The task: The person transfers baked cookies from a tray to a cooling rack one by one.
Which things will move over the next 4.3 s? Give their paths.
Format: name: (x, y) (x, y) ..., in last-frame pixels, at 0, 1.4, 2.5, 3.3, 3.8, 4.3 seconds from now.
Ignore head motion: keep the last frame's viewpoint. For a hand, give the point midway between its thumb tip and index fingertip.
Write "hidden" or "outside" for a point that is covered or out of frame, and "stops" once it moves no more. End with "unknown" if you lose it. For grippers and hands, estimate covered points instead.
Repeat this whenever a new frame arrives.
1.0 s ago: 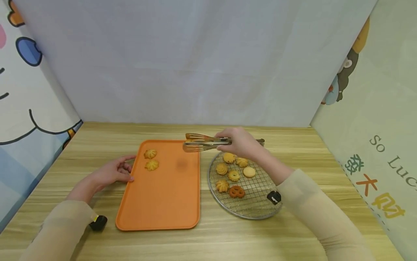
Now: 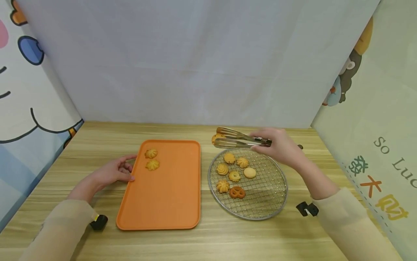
metal tongs: (251, 141) (280, 171) (279, 182) (280, 179) (276, 169) (269, 158)
round scalloped cookie: (218, 139) (250, 170) (252, 186) stops
right hand: (245, 141) (274, 169) (273, 180) (273, 176) (268, 167) (260, 158)

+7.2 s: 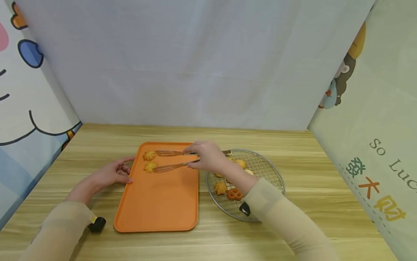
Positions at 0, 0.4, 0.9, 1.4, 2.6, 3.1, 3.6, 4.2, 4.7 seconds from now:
metal tongs: (187, 157) (184, 158) (178, 160) (175, 161) (174, 162) (175, 161) (182, 156) (196, 155) (212, 150)
golden swirl cookie: (150, 167) (150, 167) (150, 167) (150, 167) (150, 167) (150, 167) (156, 164) (166, 162) (181, 156)
right hand: (184, 158) (180, 159) (176, 160) (173, 160) (174, 161) (174, 160) (181, 157) (194, 155) (207, 150)

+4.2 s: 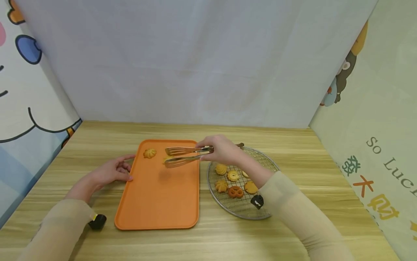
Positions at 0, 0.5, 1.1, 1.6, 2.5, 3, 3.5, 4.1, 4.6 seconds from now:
metal tongs: (198, 153) (214, 148) (232, 141) (249, 142) (281, 152) (283, 156) (282, 159) stops
golden swirl cookie: (168, 159) (183, 154) (198, 146) (214, 145) (248, 149) (252, 153) (253, 155) stops
right hand: (195, 153) (209, 148) (227, 142) (243, 143) (272, 152) (274, 156) (273, 158) stops

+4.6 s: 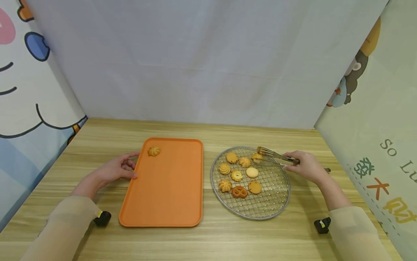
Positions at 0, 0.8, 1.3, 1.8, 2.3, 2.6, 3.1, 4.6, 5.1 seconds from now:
metal tongs: (287, 161) (286, 155) (286, 150) (279, 144) (270, 142) (259, 140) (241, 137) (193, 141) (184, 146)
right hand: (276, 160) (276, 154) (274, 148) (268, 144) (258, 141) (250, 139) (232, 136) (187, 140) (180, 146)

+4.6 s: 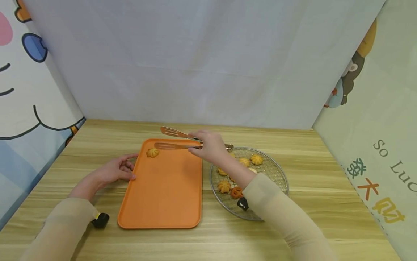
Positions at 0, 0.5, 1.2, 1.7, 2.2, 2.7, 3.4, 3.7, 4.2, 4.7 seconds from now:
metal tongs: (192, 142) (184, 147) (179, 150) (176, 150) (177, 150) (179, 151) (187, 146) (192, 143) (200, 142) (213, 141)
golden swirl cookie: (152, 153) (152, 153) (152, 153) (152, 153) (153, 152) (154, 152) (159, 150) (162, 148) (168, 148) (177, 146)
right hand: (186, 141) (179, 147) (176, 150) (173, 149) (174, 149) (176, 150) (183, 146) (188, 143) (196, 142) (206, 140)

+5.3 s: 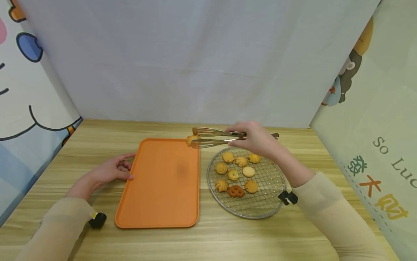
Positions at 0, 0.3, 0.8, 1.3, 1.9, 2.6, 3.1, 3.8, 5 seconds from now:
metal tongs: (230, 137) (240, 138) (256, 142) (277, 151) (292, 159) (297, 167) (296, 169) (296, 171) (290, 151)
golden swirl cookie: (193, 141) (203, 142) (218, 145) (238, 151) (255, 157) (263, 167) (263, 172) stops
right hand: (222, 138) (232, 139) (249, 144) (268, 151) (282, 158) (287, 165) (286, 167) (284, 169) (280, 149)

